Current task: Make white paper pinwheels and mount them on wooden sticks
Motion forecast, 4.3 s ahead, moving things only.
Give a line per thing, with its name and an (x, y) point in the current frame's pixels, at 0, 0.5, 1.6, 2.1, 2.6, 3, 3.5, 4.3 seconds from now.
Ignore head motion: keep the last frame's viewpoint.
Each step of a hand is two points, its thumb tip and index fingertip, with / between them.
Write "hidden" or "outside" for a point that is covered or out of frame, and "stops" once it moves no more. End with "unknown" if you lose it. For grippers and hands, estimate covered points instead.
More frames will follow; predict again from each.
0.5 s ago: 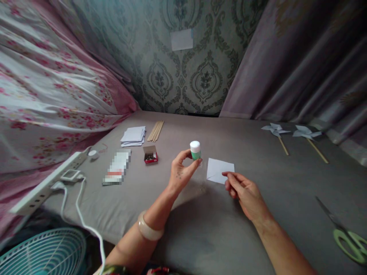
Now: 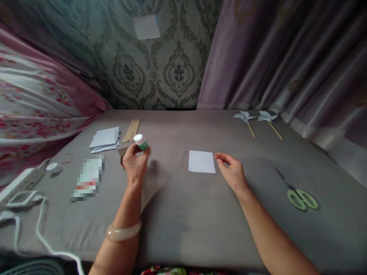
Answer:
green and white glue stick: (142, 144) (138, 148) stops
white paper square for a pinwheel: (202, 162) (201, 161) (202, 161) (202, 161) (202, 161) (201, 161) (194, 162) (195, 163)
left hand: (148, 148)/(144, 145) (145, 151)/(139, 150) (143, 151)/(137, 152) (144, 151)/(137, 153) (145, 156)/(137, 161) (185, 169)/(186, 165) (192, 173)/(194, 174) (191, 172)/(194, 173)
right hand: (218, 160)/(214, 156) (208, 171)/(207, 168) (204, 172)/(201, 174) (206, 171)/(203, 175) (205, 171)/(204, 174) (204, 169)/(203, 173) (199, 175)/(195, 172) (202, 176)/(197, 178)

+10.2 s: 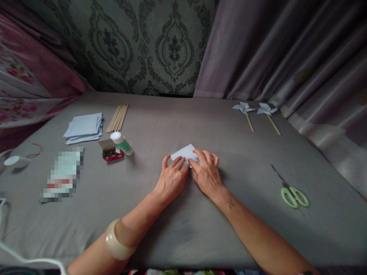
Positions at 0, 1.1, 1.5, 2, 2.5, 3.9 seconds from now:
left hand: (185, 171)/(191, 166) (190, 168)/(193, 167) (191, 169)/(193, 168) (182, 163)/(188, 160) (183, 169)/(190, 168) (188, 174)/(192, 169)
right hand: (193, 164)/(188, 161) (205, 152)/(206, 155) (207, 153)/(205, 153) (205, 164)/(196, 155) (194, 170)/(193, 173) (193, 162)/(195, 165)

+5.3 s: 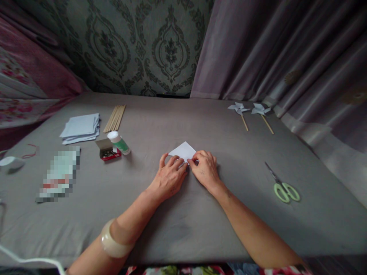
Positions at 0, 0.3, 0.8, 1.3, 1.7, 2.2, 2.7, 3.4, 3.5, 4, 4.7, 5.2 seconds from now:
left hand: (185, 172)/(189, 165) (185, 172)/(189, 166) (185, 172)/(188, 166) (186, 172)/(189, 166) (186, 172)/(189, 167) (185, 172)/(189, 166) (185, 172)/(189, 166) (185, 172)/(189, 166) (185, 172)/(189, 166) (185, 172)/(189, 166) (184, 172)/(189, 168) (174, 159)/(176, 161)
right hand: (190, 159)/(191, 162) (190, 160)/(192, 163) (189, 159)/(191, 162) (190, 160)/(192, 163) (189, 159)/(191, 163) (189, 159)/(191, 163) (189, 159)/(191, 163) (189, 159)/(191, 162) (189, 159)/(191, 161) (188, 160)/(187, 160) (189, 163)/(184, 163) (196, 159)/(188, 157)

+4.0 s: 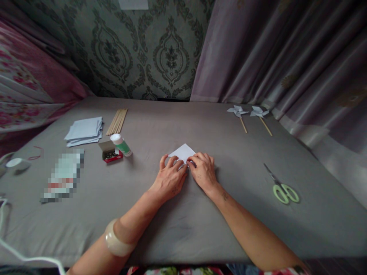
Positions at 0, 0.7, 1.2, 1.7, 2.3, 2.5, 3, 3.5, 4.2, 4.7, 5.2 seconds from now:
white paper square for a pinwheel: (185, 155) (184, 155) (183, 159) (182, 159) (185, 159) (185, 159) (180, 157) (179, 163) (180, 162) (184, 159) (184, 157)
left hand: (185, 173)/(189, 167) (184, 173)/(189, 169) (174, 160)/(177, 162) (170, 158)/(172, 161) (180, 165)/(176, 166) (178, 164)/(176, 166) (166, 155)/(167, 155) (167, 156)/(170, 153) (176, 176)/(177, 182) (176, 172)/(182, 171) (180, 169)/(183, 169)
right hand: (188, 162)/(187, 162) (189, 165)/(184, 164) (195, 161)/(188, 159) (192, 163)/(185, 161) (204, 153)/(202, 151) (203, 157)/(199, 154) (196, 165)/(187, 156) (186, 169)/(184, 171) (185, 171)/(185, 173) (186, 167)/(186, 170) (188, 161)/(187, 164)

